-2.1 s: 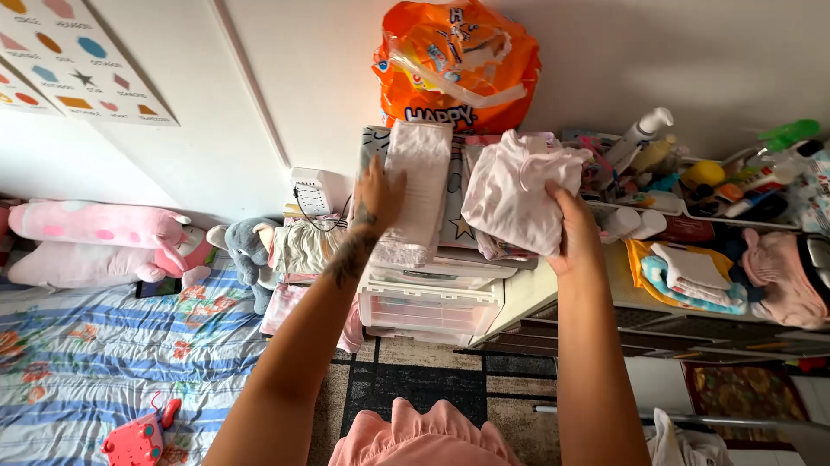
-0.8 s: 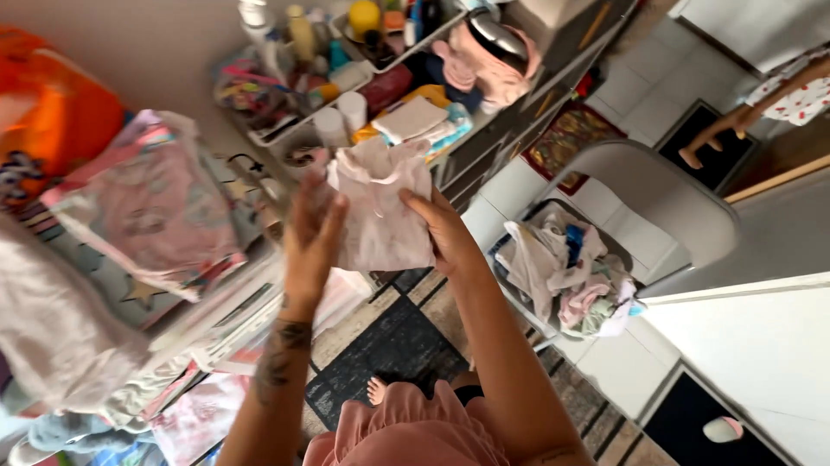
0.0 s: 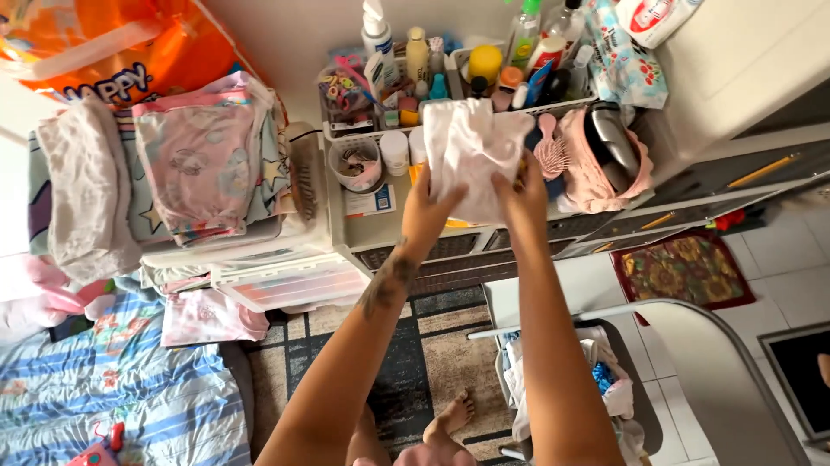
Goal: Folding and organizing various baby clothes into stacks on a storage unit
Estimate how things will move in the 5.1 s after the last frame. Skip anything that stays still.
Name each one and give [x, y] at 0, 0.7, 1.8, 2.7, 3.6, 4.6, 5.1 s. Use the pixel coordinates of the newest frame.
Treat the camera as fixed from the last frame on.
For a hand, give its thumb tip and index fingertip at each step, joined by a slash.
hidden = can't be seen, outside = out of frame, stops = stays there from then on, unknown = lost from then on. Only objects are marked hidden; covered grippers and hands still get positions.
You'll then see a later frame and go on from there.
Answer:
pale pink baby camisole: [473, 158] [461, 170] stops
white washcloth: [521, 382] [563, 358] [665, 370] [656, 388] [387, 309] [92, 215] [133, 180]
left hand: [465, 189]/[449, 160] [585, 344]/[596, 313] [610, 323]/[607, 316] [653, 297]/[649, 308] [294, 287]/[284, 266] [7, 137]/[35, 137] [142, 146]/[103, 121]
right hand: [494, 175]/[513, 150] [601, 363]/[611, 360] [738, 371]/[732, 360] [707, 400]/[716, 356] [495, 302]/[515, 287] [91, 264]/[86, 251] [141, 247]/[139, 232]

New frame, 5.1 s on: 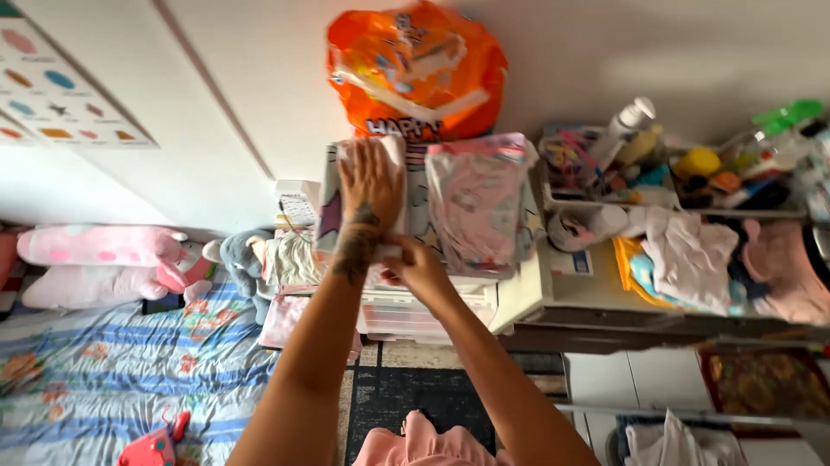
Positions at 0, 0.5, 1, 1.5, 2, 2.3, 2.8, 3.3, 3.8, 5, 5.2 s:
white washcloth: [372, 194] [333, 212] stops
white washcloth with faint print: hidden outside [674, 446] [731, 458] outside outside outside [509, 321] [349, 243] [251, 152] [211, 163]
left hand: [399, 168]/[374, 140] [662, 342]/[679, 331] [677, 460]/[671, 453] [709, 430]/[701, 406] outside/[809, 366] outside outside [401, 228]/[406, 180] [304, 288]/[318, 274] [339, 144]/[334, 133] [298, 131]/[297, 131]
right hand: [387, 259]/[381, 244] [657, 332]/[647, 322] [652, 449]/[672, 448] outside outside outside [744, 439]/outside [589, 201]/[582, 177] [471, 261]/[440, 251] [368, 179]/[421, 106] [342, 224]/[353, 167]

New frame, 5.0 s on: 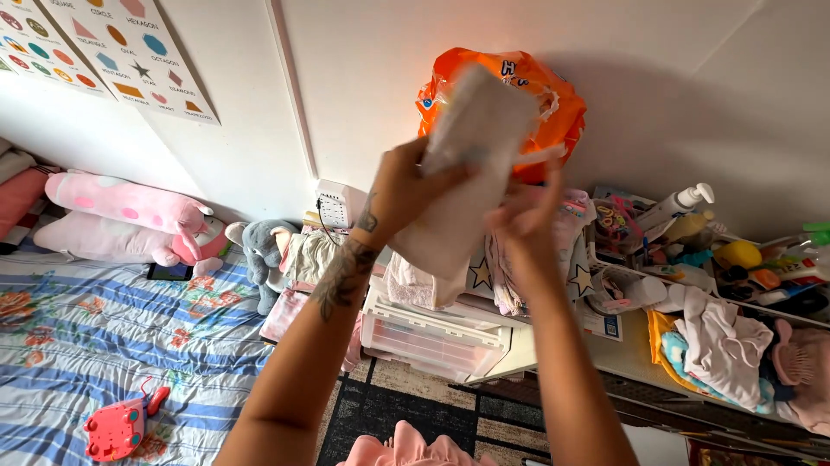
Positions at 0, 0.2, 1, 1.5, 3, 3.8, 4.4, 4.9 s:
white washcloth with faint print: [464, 175] [422, 175] [436, 209] [434, 214] hidden hidden hidden hidden
left hand: [466, 170]/[454, 157] [430, 148]/[420, 146] [431, 170]/[415, 148] [468, 196]/[456, 161] outside outside outside outside
right hand: [491, 211]/[551, 154] [446, 246]/[469, 194] [436, 269]/[442, 248] [436, 274]/[441, 251] outside outside outside outside

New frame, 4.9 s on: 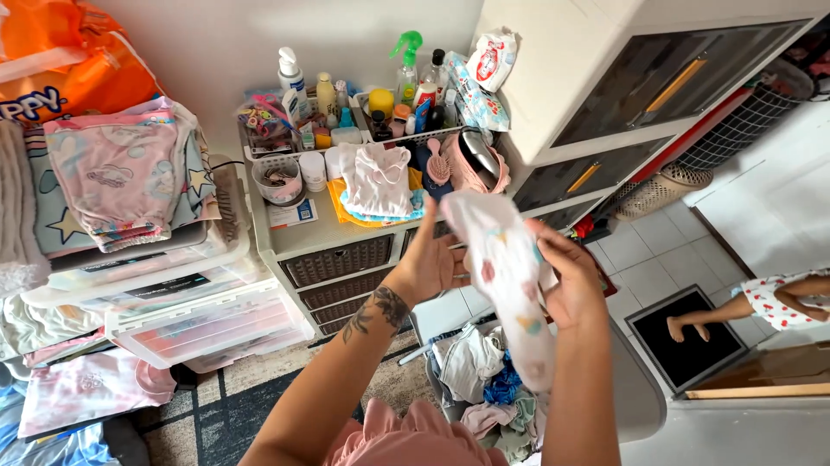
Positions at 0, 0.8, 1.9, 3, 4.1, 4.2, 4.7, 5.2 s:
white cloth with colorful prints: [506, 278] [470, 226] [428, 225] [80, 234] [28, 191] [6, 177] hidden hidden
left hand: [430, 205]/[484, 229] [451, 190]/[438, 189] [351, 214]/[415, 207] [22, 204]/[67, 228] [40, 170]/[11, 147] [51, 161]/[23, 133] [433, 307]/[439, 294] [447, 335]/[445, 330]
right hand: [543, 244]/[533, 228] [529, 221]/[529, 221] [423, 266]/[400, 227] [84, 313]/[57, 307] [64, 243]/[39, 246] [119, 203]/[101, 204] [471, 313]/[470, 310] [500, 340]/[497, 334]

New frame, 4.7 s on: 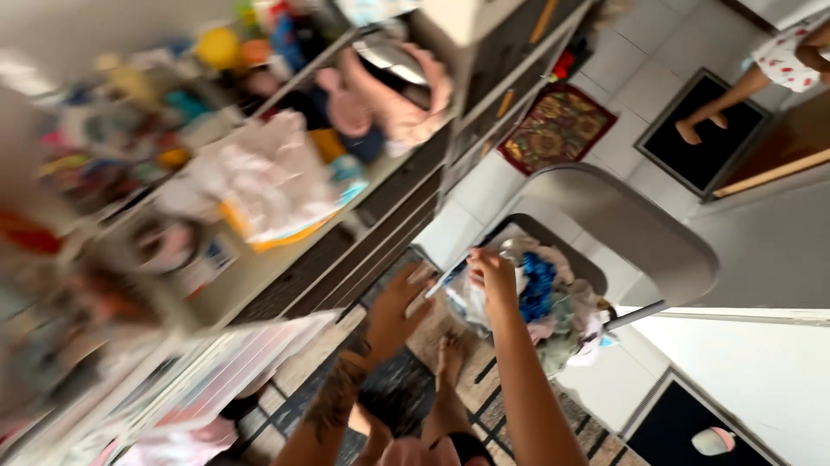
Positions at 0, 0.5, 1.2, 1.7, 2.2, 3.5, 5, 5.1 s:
striped collared baby shirt: [475, 295] [489, 268] [538, 214] [587, 239] [458, 171] [483, 237] [279, 146] [285, 144]
left hand: [431, 302]/[432, 278] [461, 298]/[455, 289] [526, 189]/[494, 206] [567, 185]/[558, 161] [587, 95]/[551, 66] [277, 271]/[376, 216] [283, 254]/[266, 220] [297, 243]/[273, 210]
right hand: [476, 256]/[473, 252] [515, 254]/[510, 249] [610, 190]/[608, 181] [639, 158]/[640, 140] [512, 222]/[581, 86] [616, 151]/[611, 65] [390, 143]/[398, 138] [395, 134]/[401, 135]

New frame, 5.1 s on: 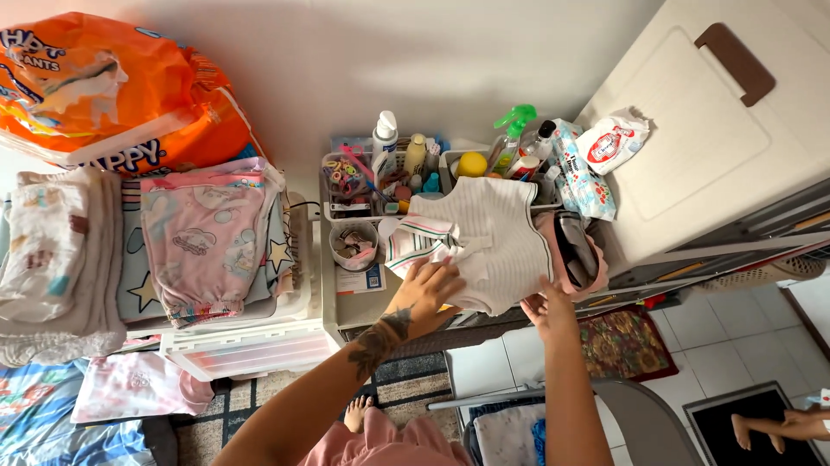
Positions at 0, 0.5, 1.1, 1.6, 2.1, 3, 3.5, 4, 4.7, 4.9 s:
left hand: [454, 312]/[462, 283] [483, 307]/[471, 271] [485, 300]/[481, 273] [481, 255]/[478, 251] [435, 288]/[436, 277] [469, 259]/[464, 252] [426, 203]/[425, 197] [420, 234]/[426, 237] [479, 281]/[485, 251] [489, 288]/[488, 252]
right hand: [543, 280]/[544, 283] [560, 270]/[552, 249] [569, 274]/[562, 265] [523, 283]/[561, 242] [551, 287]/[549, 276] [511, 251]/[502, 226] [510, 196]/[504, 181] [525, 261]/[519, 256] [524, 256]/[521, 232] [526, 247]/[526, 227]

